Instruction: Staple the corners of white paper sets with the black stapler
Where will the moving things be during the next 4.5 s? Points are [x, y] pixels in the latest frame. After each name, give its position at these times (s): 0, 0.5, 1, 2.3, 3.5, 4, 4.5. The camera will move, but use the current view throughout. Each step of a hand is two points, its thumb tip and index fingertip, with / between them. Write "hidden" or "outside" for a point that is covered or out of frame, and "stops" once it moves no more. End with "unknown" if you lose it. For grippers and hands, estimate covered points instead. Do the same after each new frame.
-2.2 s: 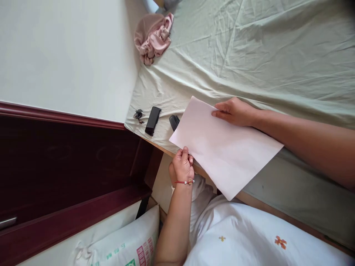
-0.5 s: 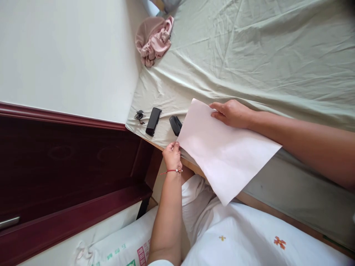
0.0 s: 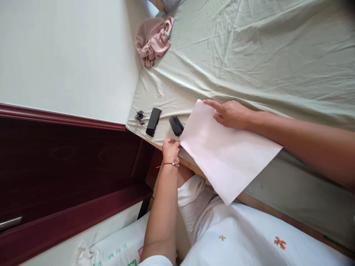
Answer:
stack of white paper sheets: [227, 150] [228, 152] [228, 148] [227, 144] [228, 144] [225, 143] [221, 140]
black stapler: [176, 126] [176, 126] [176, 126] [175, 124] [174, 123] [173, 119] [173, 119]
left hand: [181, 140]/[173, 139] [183, 137]/[175, 139] [182, 135]/[175, 136] [180, 136]/[178, 126] [178, 135]/[180, 127] [170, 140]/[171, 138] [187, 139]/[184, 147]
right hand: [216, 116]/[203, 102] [218, 116]/[207, 104] [219, 114]/[210, 115] [219, 110]/[210, 112] [221, 110]/[213, 115] [219, 113]/[213, 118] [217, 113]/[207, 107]

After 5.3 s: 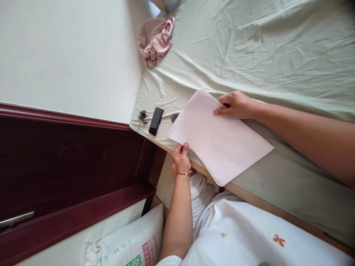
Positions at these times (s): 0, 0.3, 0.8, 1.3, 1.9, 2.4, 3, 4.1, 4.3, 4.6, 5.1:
stack of white paper sheets: [219, 136] [218, 135] [222, 139] [218, 136] [222, 136] [220, 137] [221, 135] [218, 137] [220, 138] [217, 137] [179, 126]
left hand: [188, 141]/[186, 151] [189, 140]/[185, 145] [181, 142]/[182, 150] [188, 142]/[184, 142] [183, 141]/[181, 139] [181, 142]/[182, 141] [185, 141]/[183, 140] [189, 142]/[187, 141] [190, 142]/[190, 142] [190, 142]/[190, 142] [163, 142]/[162, 140]
right hand: [216, 113]/[224, 112] [216, 113]/[221, 110] [217, 112]/[216, 112] [219, 110]/[219, 109] [219, 109]/[221, 110] [219, 109]/[219, 110] [219, 108]/[223, 108] [217, 107]/[214, 105] [218, 106]/[214, 105] [217, 108]/[212, 104] [210, 115]/[207, 104]

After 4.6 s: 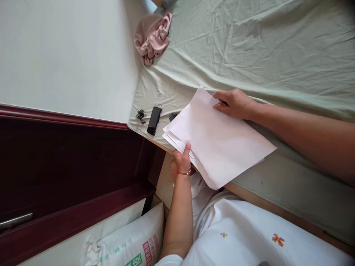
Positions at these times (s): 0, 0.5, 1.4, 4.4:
stack of white paper sheets: [216, 137] [178, 126] [172, 110] [194, 127]
left hand: [189, 142]/[189, 142] [161, 142]/[160, 140] [166, 131]/[169, 129] unknown
right hand: [216, 107]/[211, 103] [209, 114]/[205, 102] unknown

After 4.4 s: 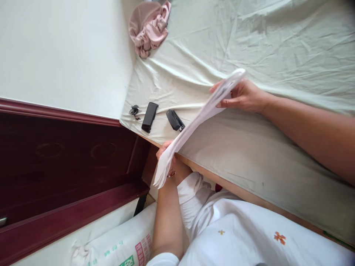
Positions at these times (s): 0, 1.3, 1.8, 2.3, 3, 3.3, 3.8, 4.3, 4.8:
stack of white paper sheets: [195, 124] [190, 109] [187, 109] [183, 110] [185, 112] [184, 104] [185, 97] [176, 125] [224, 154]

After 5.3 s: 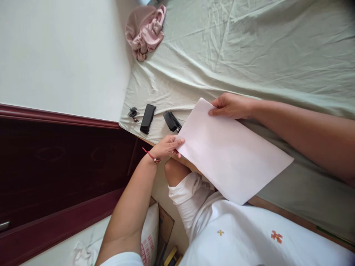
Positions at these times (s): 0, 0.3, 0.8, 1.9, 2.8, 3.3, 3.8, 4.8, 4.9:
stack of white paper sheets: [230, 150] [232, 150] [226, 146] [225, 143] [224, 143] [226, 144] [218, 139] [210, 136] [211, 137]
left hand: [188, 142]/[182, 146] [186, 136]/[178, 140] [180, 132]/[169, 134] [177, 136]/[170, 126] [178, 138]/[173, 125] [170, 135]/[171, 137] [183, 139]/[181, 146] [172, 137]/[169, 137] [171, 137]/[171, 138]
right hand: [205, 119]/[210, 119] [210, 113]/[218, 113] [210, 110]/[218, 110] [212, 107]/[219, 107] [211, 106]/[219, 107] [207, 111]/[212, 112] [205, 104]/[205, 107] [210, 112]/[207, 108] [211, 112]/[208, 108]

